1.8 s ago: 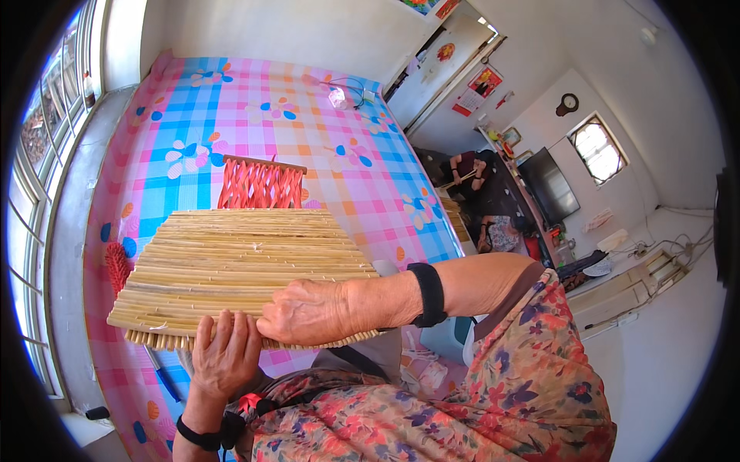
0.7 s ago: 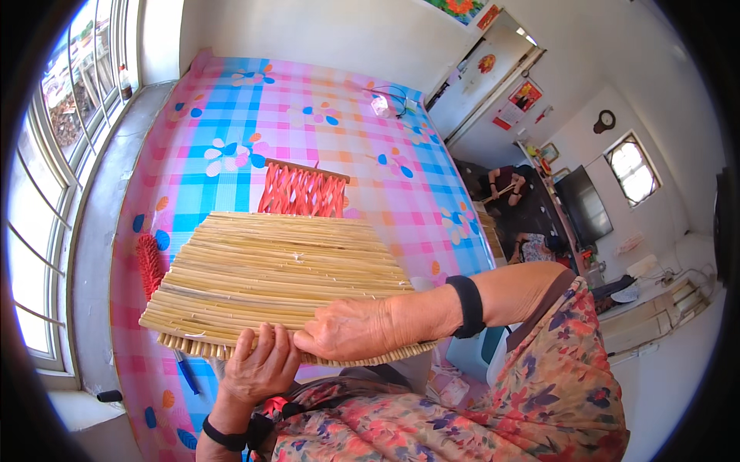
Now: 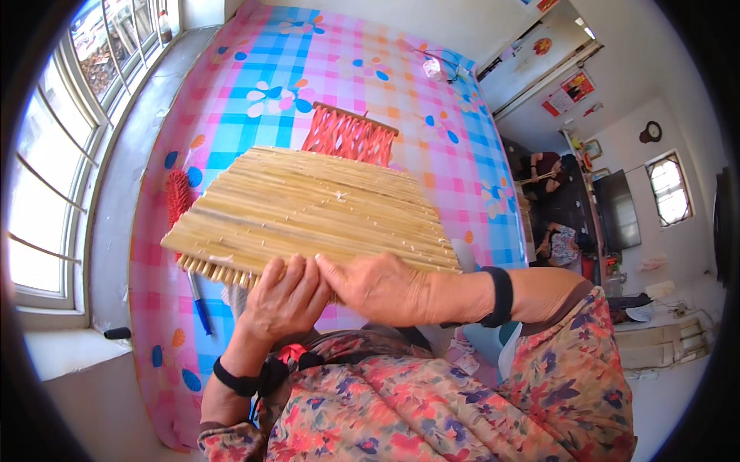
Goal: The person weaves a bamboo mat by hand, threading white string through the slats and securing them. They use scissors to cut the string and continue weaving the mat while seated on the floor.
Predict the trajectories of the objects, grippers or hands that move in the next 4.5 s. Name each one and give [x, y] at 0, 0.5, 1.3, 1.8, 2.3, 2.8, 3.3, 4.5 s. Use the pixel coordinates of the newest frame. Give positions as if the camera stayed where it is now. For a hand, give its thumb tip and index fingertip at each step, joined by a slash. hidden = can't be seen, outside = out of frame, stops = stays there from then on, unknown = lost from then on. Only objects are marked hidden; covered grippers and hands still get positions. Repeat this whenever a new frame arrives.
bamboo slat mat: [320, 216] [384, 191] [436, 150] [434, 125] [423, 122] [420, 125] [414, 120] [424, 120]
needle with white string: hidden [375, 236] hidden hidden hidden hidden [405, 166] hidden
left hand: [320, 286]/[319, 266] [364, 216]/[360, 207] [396, 144]/[390, 133] [402, 118]/[407, 101] [420, 105]/[407, 91] [418, 108]/[404, 99] [419, 93]/[400, 85] [420, 110]/[407, 96]
right hand: [341, 287]/[325, 253] [402, 275]/[403, 271] [402, 155]/[387, 147] [403, 129]/[392, 131] [406, 115]/[397, 120] [410, 129]/[400, 144] [390, 197]/[393, 197] [411, 131]/[400, 128]

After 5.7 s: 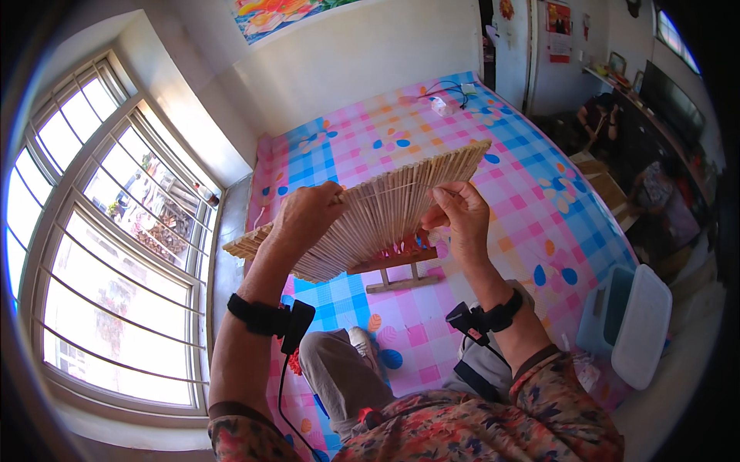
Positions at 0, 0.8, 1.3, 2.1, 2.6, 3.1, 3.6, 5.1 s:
bamboo slat mat: [361, 217] [358, 219] [356, 219] [354, 217] [353, 215] [355, 216] [374, 229] [368, 218]
needle with white string: [401, 187] [380, 217] hidden hidden hidden hidden hidden [378, 239]
left hand: [344, 205]/[337, 194] [348, 205]/[337, 196] [346, 206]/[338, 194] [345, 201]/[336, 192] [345, 202]/[335, 192] [347, 203]/[336, 195] [364, 239]/[353, 228] [353, 221]/[346, 212]
right hand: [440, 190]/[437, 190] [389, 207]/[383, 199] [382, 219]/[372, 203] [378, 214]/[368, 202] [377, 213]/[368, 199] [375, 217]/[368, 202] [387, 249]/[382, 237] [383, 231]/[380, 229]

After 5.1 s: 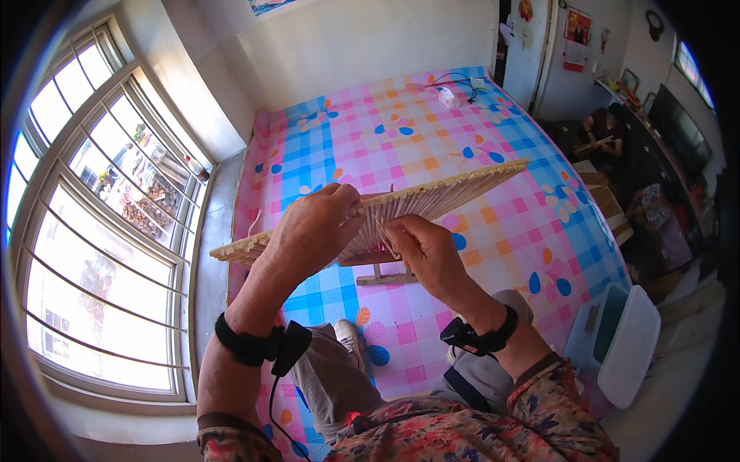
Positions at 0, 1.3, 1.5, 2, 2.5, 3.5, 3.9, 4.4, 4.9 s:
bamboo slat mat: [376, 216] [406, 290] [406, 289] [402, 291] stops
left hand: [359, 219]/[351, 207] [394, 354]/[396, 337] [395, 353]/[396, 340] [396, 356]/[393, 345] [398, 360]/[395, 348] [399, 361]/[397, 349] [392, 358]/[392, 341] stops
right hand: [391, 232]/[387, 229] [426, 361]/[419, 360] [431, 363]/[423, 363] [433, 363]/[431, 371] [434, 370]/[429, 373] [432, 369]/[427, 364] [430, 359]/[425, 365] [430, 357]/[425, 366] [422, 348]/[417, 353]

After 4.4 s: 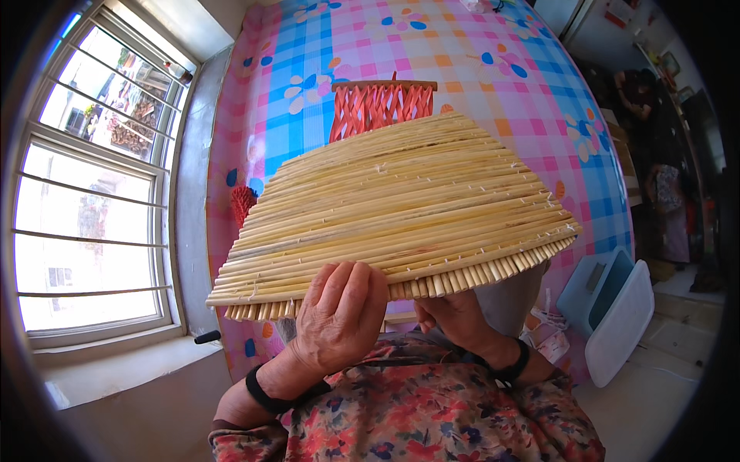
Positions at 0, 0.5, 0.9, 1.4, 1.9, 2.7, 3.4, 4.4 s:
bamboo slat mat: [391, 208] [391, 204] [391, 206] [382, 202] [357, 224] [319, 239] [316, 240] [359, 209]
needle with white string: hidden hidden [380, 253] [379, 237] [358, 273] [337, 275] [321, 277] hidden
left hand: [371, 298]/[376, 272] [369, 300]/[375, 266] [373, 298]/[379, 265] [381, 285]/[381, 264] [355, 309]/[354, 292] [329, 318]/[330, 302] [323, 311]/[322, 295] [329, 308]/[334, 292]
right hand: [420, 294]/[413, 303] [412, 282]/[405, 286] [410, 270]/[405, 283] [420, 247]/[407, 250] [423, 317]/[426, 308] [334, 293]/[342, 290] [317, 230]/[321, 239] [279, 254]/[284, 264]

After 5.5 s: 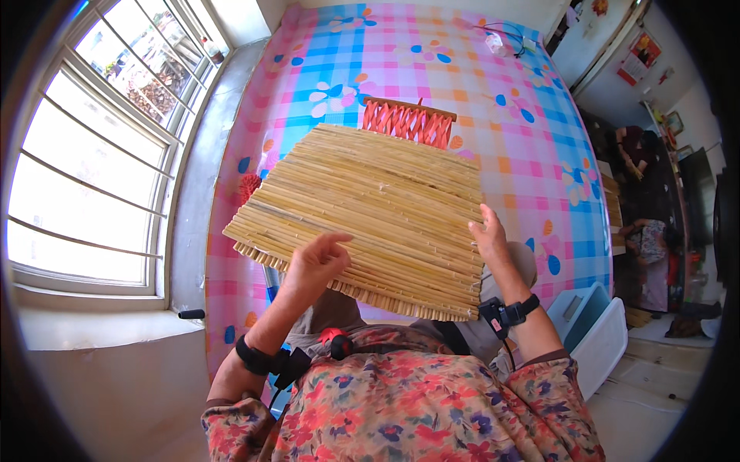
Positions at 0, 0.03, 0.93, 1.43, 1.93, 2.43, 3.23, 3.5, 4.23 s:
bamboo slat mat: [370, 214] [369, 214] [384, 182] [418, 152] [410, 151] stops
needle with white string: hidden hidden [314, 238] [325, 177] hidden hidden hidden hidden hidden
left hand: [346, 260]/[350, 241] [345, 257]/[348, 237] [313, 256]/[318, 249] [333, 181]/[336, 180] [338, 204]/[341, 204] [336, 214]/[337, 215] [283, 214]/[282, 212] [279, 211]/[276, 210] [286, 221]/[282, 219]
right hand: [470, 223]/[481, 206] [467, 223]/[480, 207] [489, 214]/[481, 209] [483, 187]/[480, 183] [482, 193]/[483, 197] [502, 257]/[505, 246] [498, 275]/[497, 269] [473, 348]/[472, 351] [459, 298]/[461, 299]

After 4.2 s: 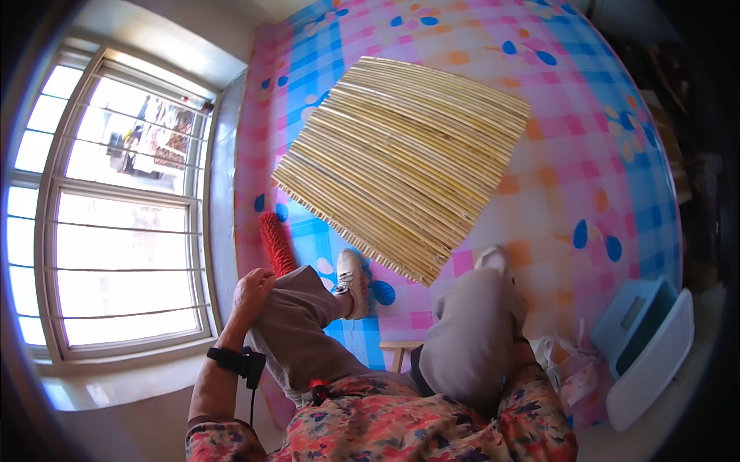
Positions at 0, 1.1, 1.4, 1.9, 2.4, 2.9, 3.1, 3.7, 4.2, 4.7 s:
orange-handled scissors: hidden [582, 191] [325, 203] [308, 212] [315, 224] [334, 250] [335, 251] [321, 250] stops
left hand: [272, 278]/[272, 275] [288, 269]/[286, 261] [313, 236]/[314, 228] [360, 229]/[356, 214] [348, 239]/[351, 241] [339, 238]/[343, 243] [341, 239]/[346, 245] [335, 241]/[343, 245] stops
right hand: [507, 299]/[510, 300] [593, 172]/[576, 159] [333, 174]/[335, 170] [331, 200]/[336, 198] [333, 216]/[337, 212] [346, 247]/[357, 249] [348, 250]/[360, 251] [331, 247]/[349, 252] stops

